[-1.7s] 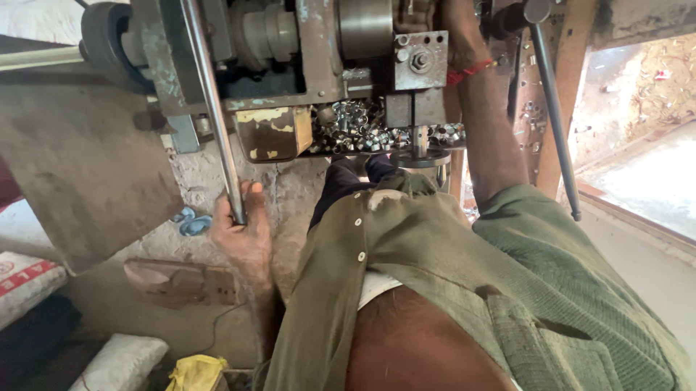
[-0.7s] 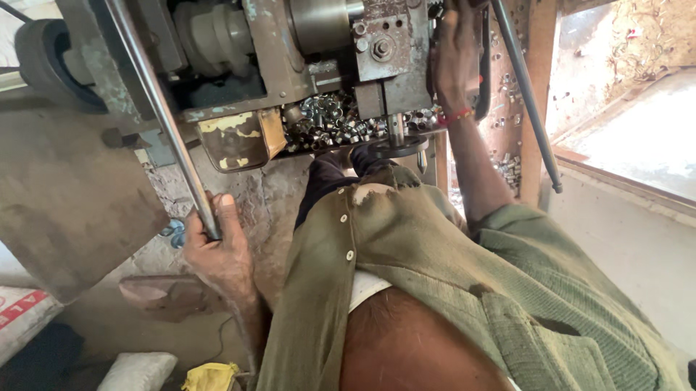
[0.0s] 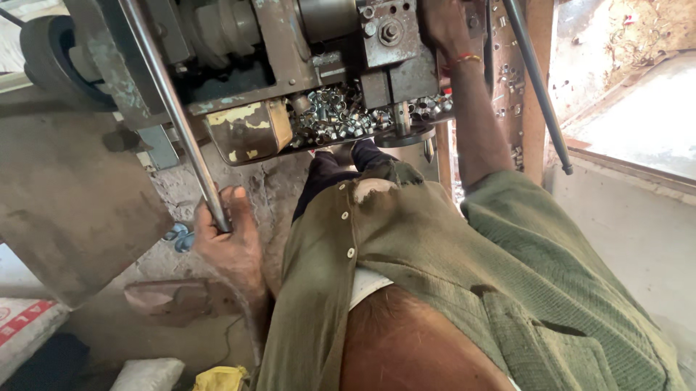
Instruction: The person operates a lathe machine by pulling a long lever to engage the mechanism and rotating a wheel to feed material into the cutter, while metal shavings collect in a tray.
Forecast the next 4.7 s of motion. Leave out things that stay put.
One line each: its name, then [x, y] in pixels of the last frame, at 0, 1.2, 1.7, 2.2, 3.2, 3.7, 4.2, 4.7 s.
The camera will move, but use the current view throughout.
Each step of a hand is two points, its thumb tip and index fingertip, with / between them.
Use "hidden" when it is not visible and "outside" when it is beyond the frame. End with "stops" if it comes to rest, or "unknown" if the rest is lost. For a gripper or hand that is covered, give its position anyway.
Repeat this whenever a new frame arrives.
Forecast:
long shiny steel lever: [177, 114] [176, 97] [145, 112] [80, 78] [133, 110] [135, 120] [136, 119] [140, 116]
short steel rod: hidden hidden [442, 86] [484, 158] [506, 48] [489, 16] [481, 12] [472, 16]
left hand: [240, 192]/[228, 193] [263, 170]/[233, 136] [246, 198]/[215, 188] [154, 195]/[182, 210] [185, 191]/[211, 219] [185, 199]/[211, 222] [187, 192]/[218, 221] [192, 193]/[221, 219]

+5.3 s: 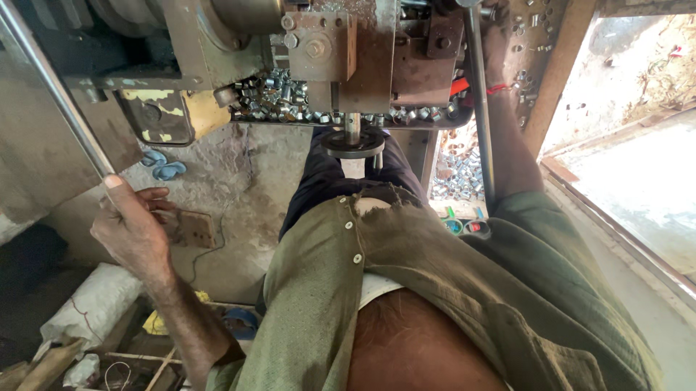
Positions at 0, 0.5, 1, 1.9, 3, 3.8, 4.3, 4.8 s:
long shiny steel lever: [57, 87] [54, 84] [52, 103] [56, 45] [56, 53] [63, 64] [61, 66] [90, 95]
short steel rod: [440, 5] [441, 12] [493, 52] [421, 91] stops
left hand: [109, 178]/[152, 201] [113, 178]/[162, 201] [105, 185]/[147, 204] [165, 175]/[158, 174] [160, 169]/[147, 179] [163, 163]/[149, 171] [161, 164]/[148, 172] [166, 167]/[155, 176]
right hand: [476, 14]/[480, 13] [488, 8]/outside [535, 75]/[526, 69] [470, 84]/[477, 82] outside outside [457, 25]/[462, 7] outside

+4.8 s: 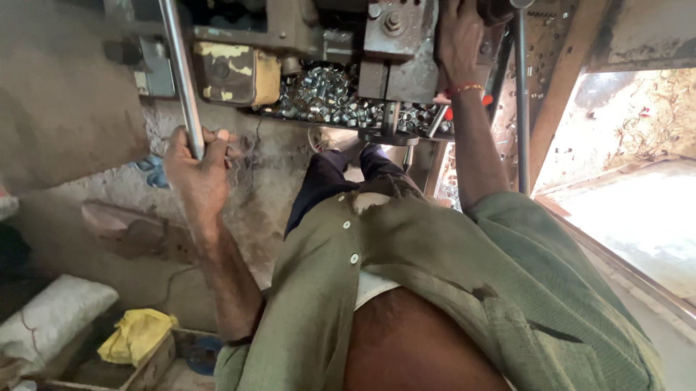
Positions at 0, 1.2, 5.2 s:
long shiny steel lever: [177, 54] [154, 85] hidden
dark metal lever: [522, 103] [520, 125] [478, 87]
left hand: [223, 134]/[212, 140] [177, 123]/[174, 120] [108, 76]/[108, 72]
right hand: outside [496, 149]/[513, 152] [472, 85]/[481, 87]

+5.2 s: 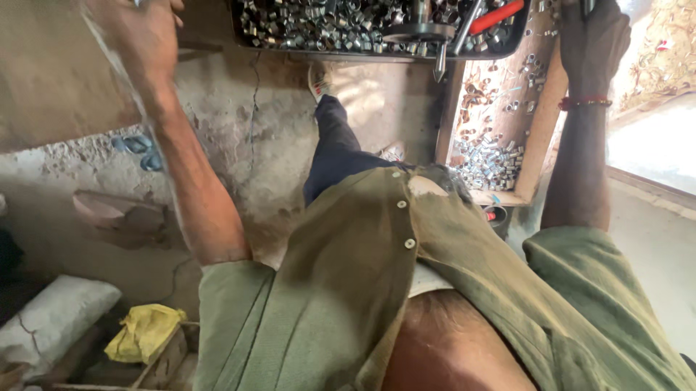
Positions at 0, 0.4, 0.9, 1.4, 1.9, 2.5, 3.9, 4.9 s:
black handwheel: [419, 33] [419, 33] [419, 33] [419, 33] [419, 33] [419, 33] [429, 72] [425, 44]
dark metal lever: [588, 5] [590, 34] stops
left hand: outside [208, 72]/[193, 36] [192, 91]/[186, 68] [191, 98]/[186, 75] [196, 101]/[188, 82] [126, 72]/[93, 49] outside outside
right hand: [575, 6]/[585, 9] [426, 94]/[428, 88] [374, 2]/outside outside outside [392, 125]/[390, 133] [381, 94]/[386, 102] [395, 115]/[386, 123]

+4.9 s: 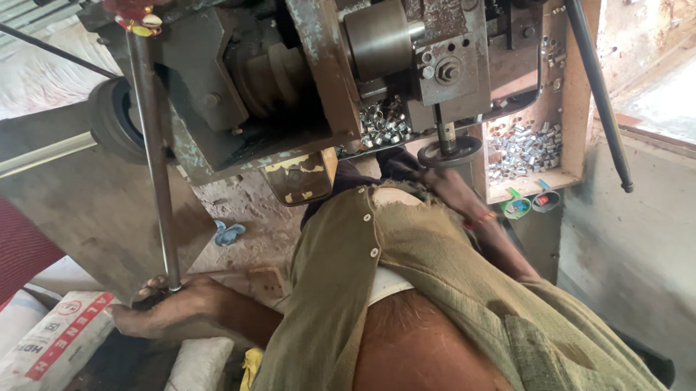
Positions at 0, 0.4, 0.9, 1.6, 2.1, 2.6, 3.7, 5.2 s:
left hand: [105, 320]/[105, 296] [111, 310]/[98, 296] [112, 318]/[127, 295] [122, 318]/[133, 297] [121, 316]/[133, 299] [104, 318]/[112, 296] [117, 317]/[118, 299] [124, 312]/[130, 296]
right hand: [432, 174]/[425, 180] [459, 154]/[456, 151] [466, 154]/[449, 170] [499, 143]/[470, 170] [503, 138]/[476, 167] [433, 156]/[431, 158] [440, 167]/[436, 166] [436, 170]/[432, 158]

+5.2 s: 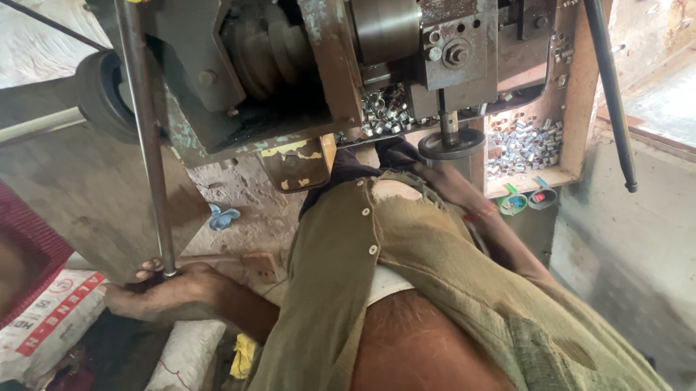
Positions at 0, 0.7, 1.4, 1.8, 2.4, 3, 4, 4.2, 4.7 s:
right hand: [434, 161]/[430, 150] [441, 150]/[437, 149] [504, 134]/[474, 163] [429, 152]/[430, 152] [441, 149]/[430, 146] [428, 161]/[423, 157] [419, 156]/[418, 156] [464, 149]/[456, 146] [433, 151]/[429, 150]

